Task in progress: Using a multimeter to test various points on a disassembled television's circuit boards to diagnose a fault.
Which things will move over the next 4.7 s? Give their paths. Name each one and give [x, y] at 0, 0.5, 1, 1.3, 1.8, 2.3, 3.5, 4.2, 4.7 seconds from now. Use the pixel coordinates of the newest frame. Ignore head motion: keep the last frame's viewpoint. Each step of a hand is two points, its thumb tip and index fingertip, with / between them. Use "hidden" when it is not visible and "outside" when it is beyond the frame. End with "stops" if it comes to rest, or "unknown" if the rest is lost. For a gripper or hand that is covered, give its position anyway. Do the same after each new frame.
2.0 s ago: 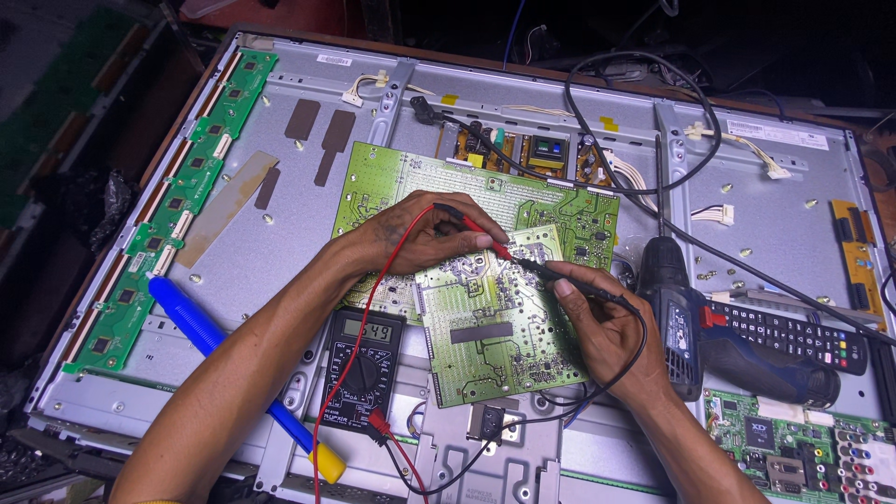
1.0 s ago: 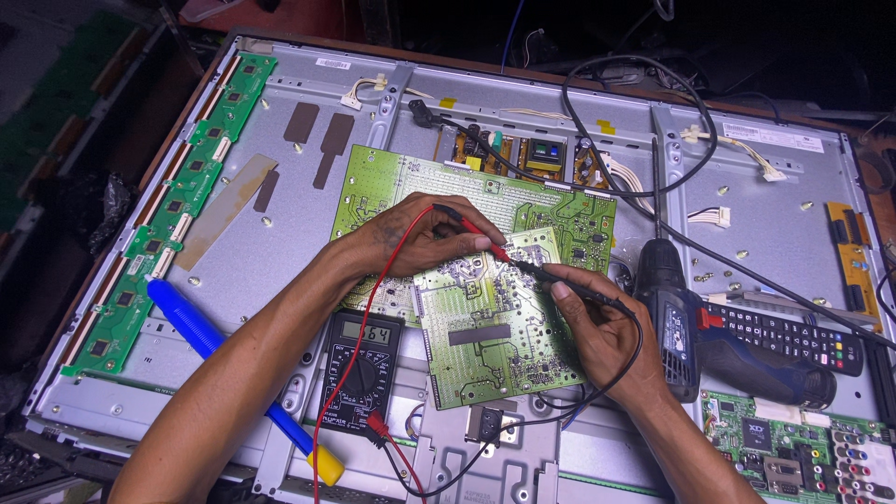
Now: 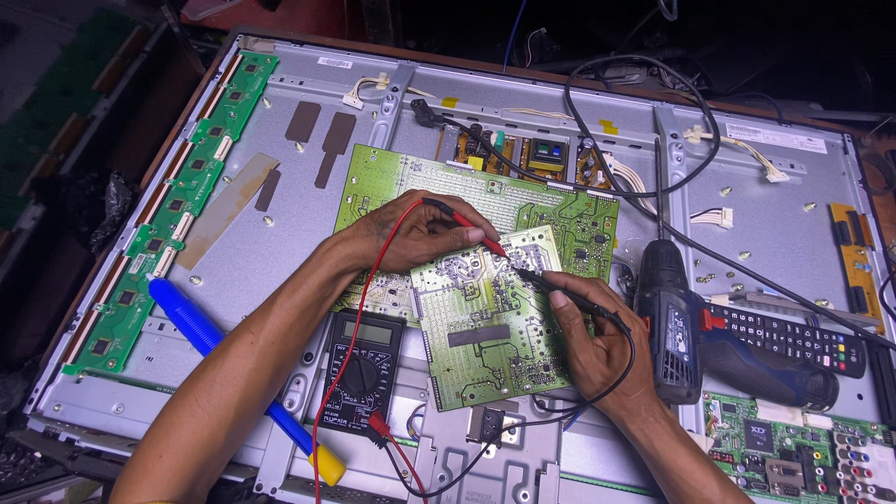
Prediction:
black multimeter probe: [561, 291] [561, 296] [555, 320] [562, 315] [560, 312] [558, 310] [554, 309] [560, 303] [563, 295]
right hand: [557, 292]/[546, 274] [553, 296]/[542, 276] [559, 334]/[547, 312] [567, 333]/[556, 308] [553, 318]/[543, 300] [547, 311]/[539, 296] [551, 318]/[540, 294] [556, 312]/[548, 287] [555, 296]/[548, 275]

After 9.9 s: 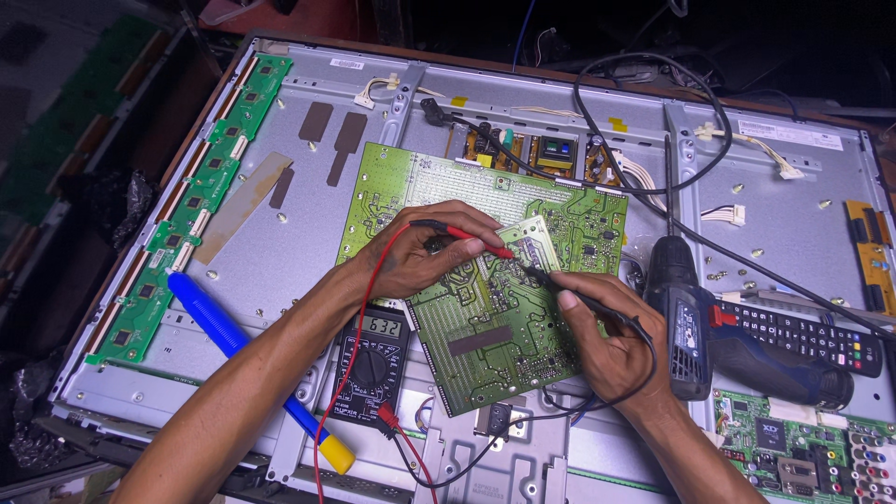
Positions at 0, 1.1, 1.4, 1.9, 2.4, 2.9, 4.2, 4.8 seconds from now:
small green and brown circuit board with heatsink: [493, 316] [522, 286] [496, 310] [485, 268] [482, 266] [477, 259] [494, 276] [475, 265]
red multimeter probe: [469, 238] [374, 175] [370, 201] [367, 242] [368, 248] [349, 238] [375, 249] [369, 240]
black multimeter probe: [574, 293] [632, 262] [575, 381] [508, 337] [492, 341] [566, 344] [540, 340] [532, 296]
left hand: [481, 243]/[502, 244] [374, 169]/[416, 152] [390, 207]/[393, 166] [404, 229]/[437, 202] [408, 235]/[428, 208] [384, 222]/[413, 205] [405, 234]/[446, 229] [410, 224]/[432, 205]
right hand: [561, 295]/[554, 277] [586, 293]/[603, 274] [532, 378]/[525, 385] [481, 360]/[482, 355] [476, 368]/[475, 358] [519, 357]/[525, 363] [530, 353]/[522, 360] [498, 345]/[508, 321]

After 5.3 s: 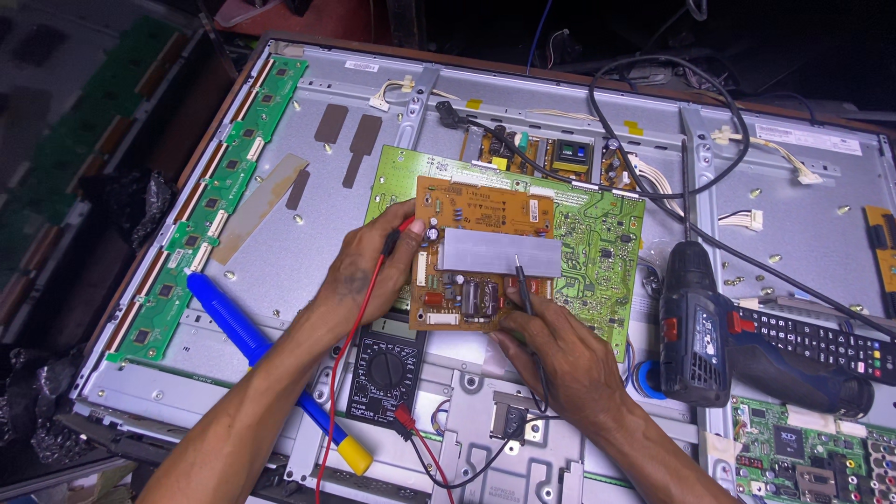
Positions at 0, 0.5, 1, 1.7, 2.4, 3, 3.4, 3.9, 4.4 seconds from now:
red multimeter probe: [399, 231] [388, 236] [435, 308] stops
black multimeter probe: [524, 291] [526, 292] [512, 337] [508, 347] stops
left hand: [421, 223]/[434, 204] [416, 245]/[427, 218] [446, 321]/[465, 317] stops
right hand: [498, 339]/[504, 319] [509, 335]/[503, 314] [524, 363]/[499, 356] stops

